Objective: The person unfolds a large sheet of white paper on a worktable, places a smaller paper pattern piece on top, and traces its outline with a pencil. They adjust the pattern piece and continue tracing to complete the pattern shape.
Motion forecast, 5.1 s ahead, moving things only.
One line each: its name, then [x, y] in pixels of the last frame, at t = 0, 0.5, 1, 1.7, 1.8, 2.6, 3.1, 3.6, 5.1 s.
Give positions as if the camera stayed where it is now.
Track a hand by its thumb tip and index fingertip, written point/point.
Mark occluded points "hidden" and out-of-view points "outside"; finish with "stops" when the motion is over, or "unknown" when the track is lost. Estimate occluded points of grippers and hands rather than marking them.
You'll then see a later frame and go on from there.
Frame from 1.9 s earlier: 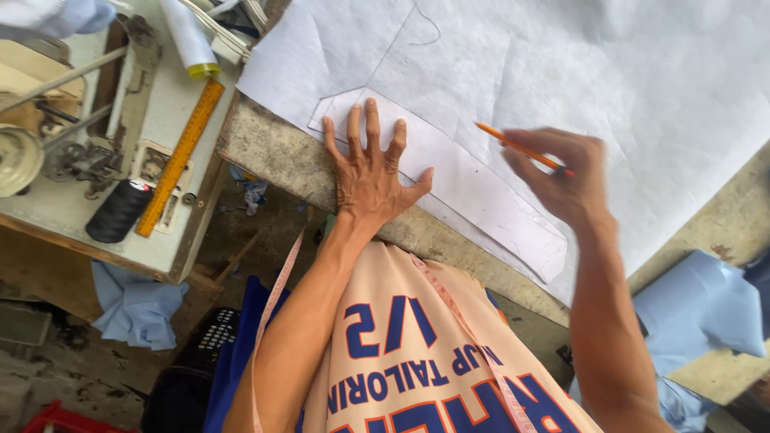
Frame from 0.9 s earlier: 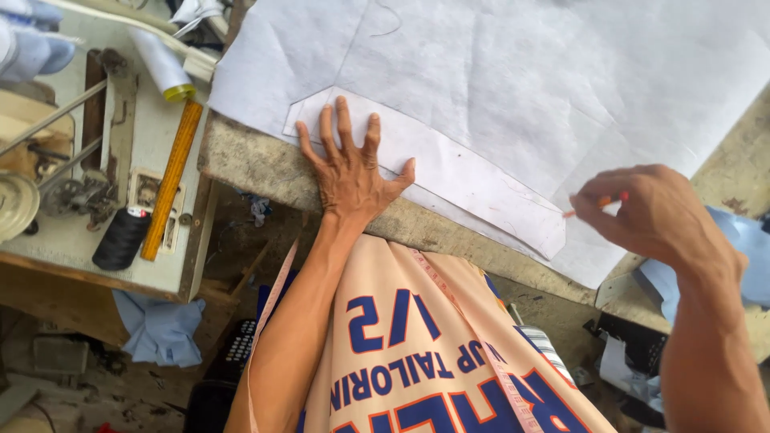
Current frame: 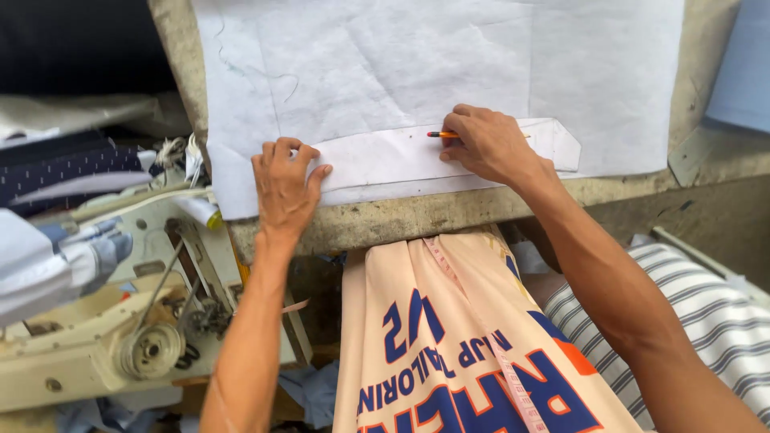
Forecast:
orange pencil: [472, 135] [469, 142] [470, 246] [416, 215] [415, 212] [254, 227] [450, 203] [458, 178] [370, 210]
long white paper pattern piece: [415, 154] [413, 159] [414, 147] [418, 148] [418, 148] [418, 148] [418, 148] [395, 149] [383, 151]
left hand: [330, 163]/[318, 157] [340, 155]/[409, 176] [357, 155]/[413, 170] [369, 162]/[425, 173] [366, 163]/[425, 173] [365, 167]/[427, 175] [363, 160]/[426, 175] [348, 176]/[360, 167] [284, 166]/[332, 166]
right hand: [447, 153]/[450, 142] [441, 155]/[447, 149] [500, 251]/[465, 215] [413, 207]/[427, 196] [411, 204]/[423, 195] [265, 233]/[257, 230] [439, 197]/[442, 193] [436, 166]/[458, 161] [366, 201]/[374, 191]

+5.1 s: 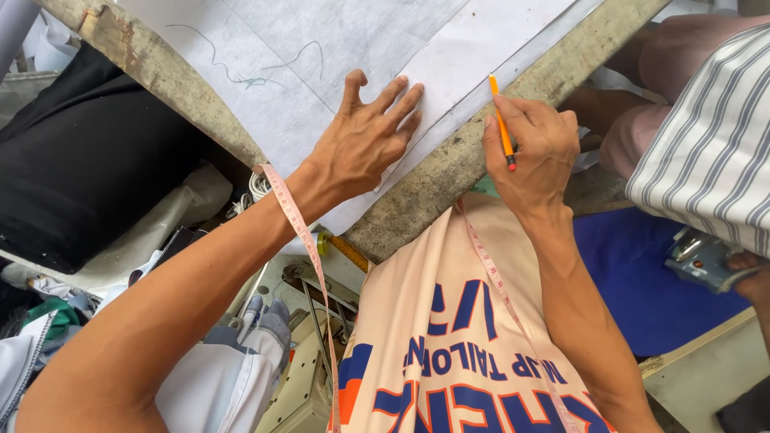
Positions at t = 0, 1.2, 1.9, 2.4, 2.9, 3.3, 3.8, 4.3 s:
orange pencil: [503, 123] [369, 257] [512, 102] [508, 147] outside outside outside outside
long white paper pattern piece: [451, 63] [451, 63] [451, 63] [451, 63] [483, 31] [505, 32] [496, 40] [491, 48]
left hand: [368, 149]/[414, 115] [394, 142]/[408, 119] [370, 147]/[411, 113] [374, 170]/[415, 121] [384, 179]/[411, 115] [456, 121]/[434, 86] [479, 102]/[439, 52] [452, 60]/[428, 68]
right hand: [493, 115]/[493, 100] [362, 254]/[350, 248] [498, 97]/[509, 81] [492, 123]/[487, 124] outside outside outside outside

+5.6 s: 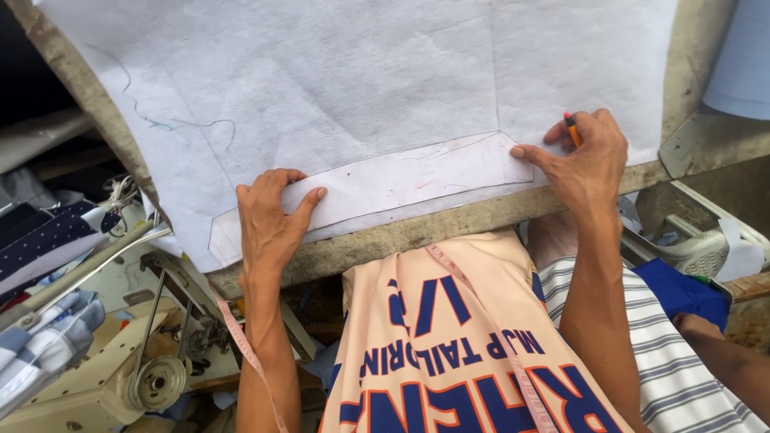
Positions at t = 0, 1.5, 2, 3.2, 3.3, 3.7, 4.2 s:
left hand: [323, 188]/[303, 184] [318, 183]/[299, 182] [317, 182]/[296, 183] [312, 181]/[319, 145] [311, 180]/[323, 141] [330, 154]/[435, 146] [330, 150]/[436, 147]

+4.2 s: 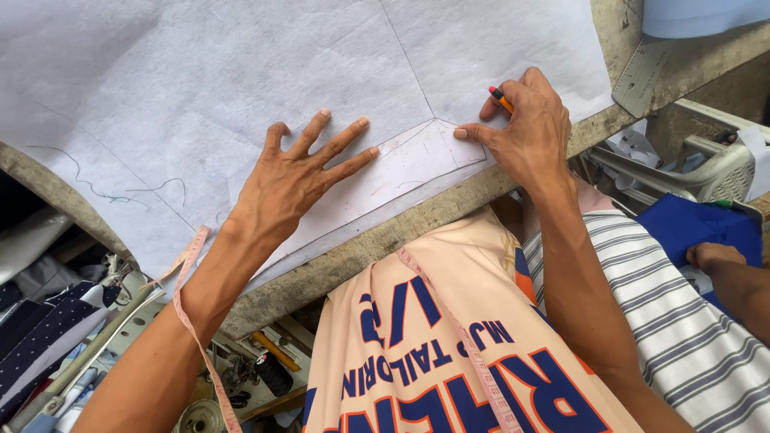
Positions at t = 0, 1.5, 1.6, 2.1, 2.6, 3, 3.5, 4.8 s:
orange pencil: [507, 105] [557, 168] [573, 163] [520, 179] [538, 229] [519, 145] [494, 142] [360, 127]
left hand: [278, 181]/[375, 152] [365, 165]/[440, 150] [372, 168]/[438, 151] [361, 182]/[431, 155] [369, 167]/[437, 153] [369, 169]/[436, 154] [374, 170]/[437, 155] [320, 204]/[432, 166]
right hand: [454, 132]/[491, 121] [595, 137]/[545, 125] [591, 147]/[545, 146] [516, 187]/[514, 167] [539, 223]/[516, 205] [502, 141]/[505, 131] [482, 137]/[478, 132] [345, 133]/[347, 138]

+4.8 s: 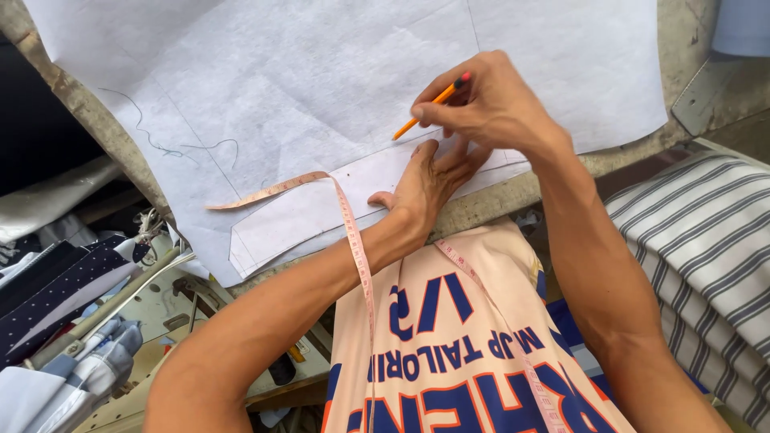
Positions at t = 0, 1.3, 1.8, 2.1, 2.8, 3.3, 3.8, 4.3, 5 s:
orange pencil: [432, 106] [569, 124] [648, 172] [586, 182] [612, 208] [548, 215] [512, 201] [357, 259] [519, 237]
left hand: [366, 187]/[481, 162] [366, 182]/[491, 158] [372, 182]/[490, 157] [378, 184]/[488, 154] [393, 177]/[478, 152] [407, 169]/[486, 157] [413, 171]/[487, 157] [421, 163]/[493, 160] [421, 173]/[492, 159]
right hand: [416, 110]/[416, 116] [552, 120]/[553, 107] [631, 162]/[622, 157] [576, 172]/[575, 161] [601, 199]/[600, 188] [548, 217]/[551, 200] [511, 204]/[516, 187] [361, 265]/[361, 270] [516, 234]/[521, 220]

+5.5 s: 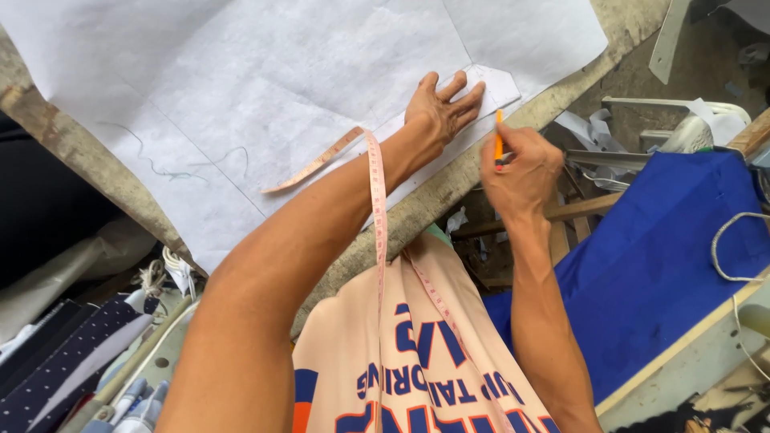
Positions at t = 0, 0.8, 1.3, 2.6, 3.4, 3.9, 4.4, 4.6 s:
orange pencil: [498, 141] [592, 97] [530, 39] outside outside outside outside outside
long white paper pattern piece: [387, 150] [387, 150] [399, 163] [342, 88] [343, 89] [337, 97] [341, 96] [346, 92]
left hand: [419, 143]/[477, 109] [396, 161]/[373, 86] [329, 258]/[275, 258] [248, 206]/[238, 227] [254, 201]/[241, 226] [257, 214]/[231, 229] [258, 215]/[241, 186] [258, 215]/[248, 178]
right hand: [489, 137]/[488, 129] [572, 72]/[554, 113] [511, 80]/[526, 59] outside outside outside outside outside

